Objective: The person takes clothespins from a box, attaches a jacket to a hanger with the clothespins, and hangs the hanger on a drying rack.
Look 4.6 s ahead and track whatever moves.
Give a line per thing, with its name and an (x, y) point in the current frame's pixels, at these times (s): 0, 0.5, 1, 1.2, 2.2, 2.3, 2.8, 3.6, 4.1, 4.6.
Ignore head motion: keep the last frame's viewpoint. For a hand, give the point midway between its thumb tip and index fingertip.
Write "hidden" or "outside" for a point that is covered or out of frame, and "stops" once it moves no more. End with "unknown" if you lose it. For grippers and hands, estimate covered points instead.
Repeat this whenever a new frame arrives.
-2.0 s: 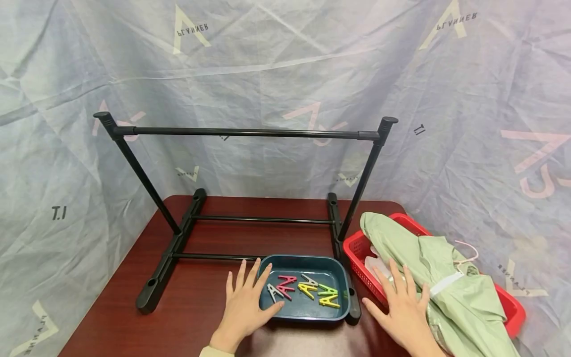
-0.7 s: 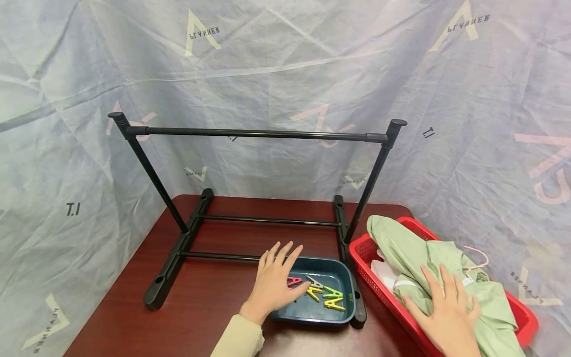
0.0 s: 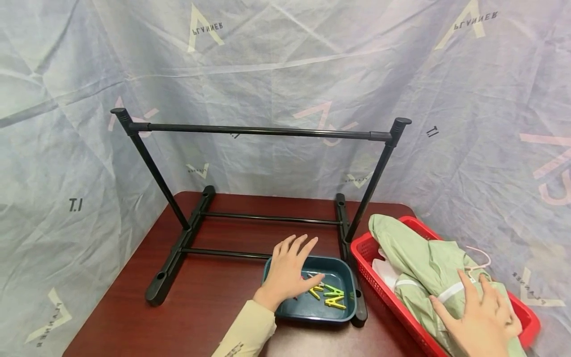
left hand: (321, 257) (334, 253) (347, 252) (350, 251) (362, 251) (362, 252) (365, 258) (365, 261) (366, 259) (369, 252)
right hand: (450, 282) (465, 290) (476, 298) (476, 298) (479, 308) (479, 309) (488, 319) (488, 329) (490, 330) (494, 318)

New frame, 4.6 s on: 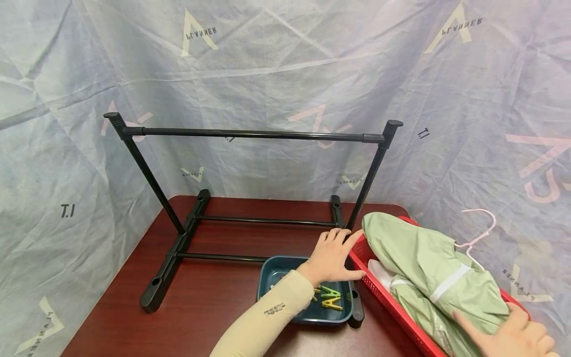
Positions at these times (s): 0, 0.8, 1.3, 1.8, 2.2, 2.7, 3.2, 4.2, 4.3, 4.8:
left hand: (365, 252) (368, 246) (370, 245) (373, 244) (375, 242) (376, 244) (373, 248) (363, 258) stops
right hand: (486, 315) (502, 307) (512, 310) (523, 314) (529, 312) (528, 308) unknown

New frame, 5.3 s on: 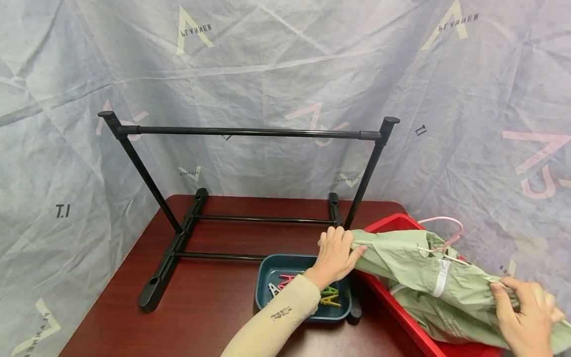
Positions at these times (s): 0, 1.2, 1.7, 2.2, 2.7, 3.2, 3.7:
light green jacket on a pink hanger: (441, 275) (437, 274) (435, 273) (431, 271) (428, 270) (425, 269) (422, 268)
left hand: (358, 249) (356, 248) (353, 248) (350, 248) (346, 250) (343, 252) (340, 250)
right hand: (499, 283) (512, 285) (518, 288) (526, 288) (528, 287) (522, 286) (519, 285)

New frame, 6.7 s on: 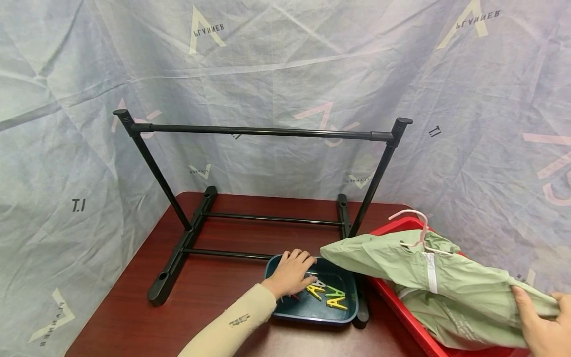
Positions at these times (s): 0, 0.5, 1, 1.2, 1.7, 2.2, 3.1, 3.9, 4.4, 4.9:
left hand: (317, 272) (319, 278) (320, 279) (319, 281) (318, 284) (315, 289) (310, 291) (315, 286) (316, 285) (320, 283)

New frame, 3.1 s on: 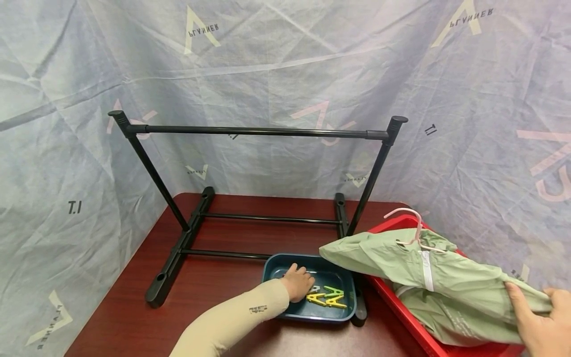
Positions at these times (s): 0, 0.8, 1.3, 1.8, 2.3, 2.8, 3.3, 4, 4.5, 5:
white clothespin: (315, 287) (316, 283) (319, 281) (322, 279) (325, 277) (326, 271) (329, 267) (331, 265) (335, 264) (339, 265)
left hand: (308, 290) (313, 285) (314, 284) (318, 282) (322, 278) (323, 273) (326, 268) (328, 266) (331, 266) (335, 266)

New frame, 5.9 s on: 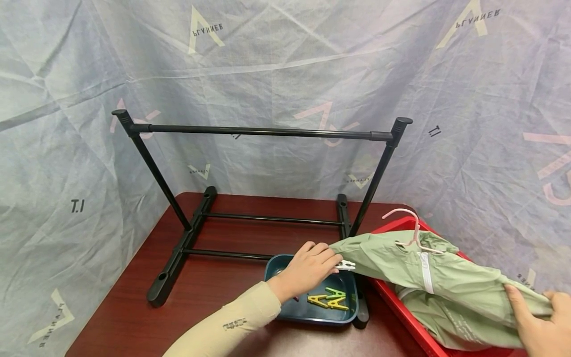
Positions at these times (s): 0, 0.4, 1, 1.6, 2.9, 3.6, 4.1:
white clothespin: (346, 266) (351, 266) (358, 266) (370, 265) (396, 262) (412, 258) (423, 257)
left hand: (341, 266) (345, 266) (353, 265) (364, 266) (389, 262) (404, 258) (415, 255)

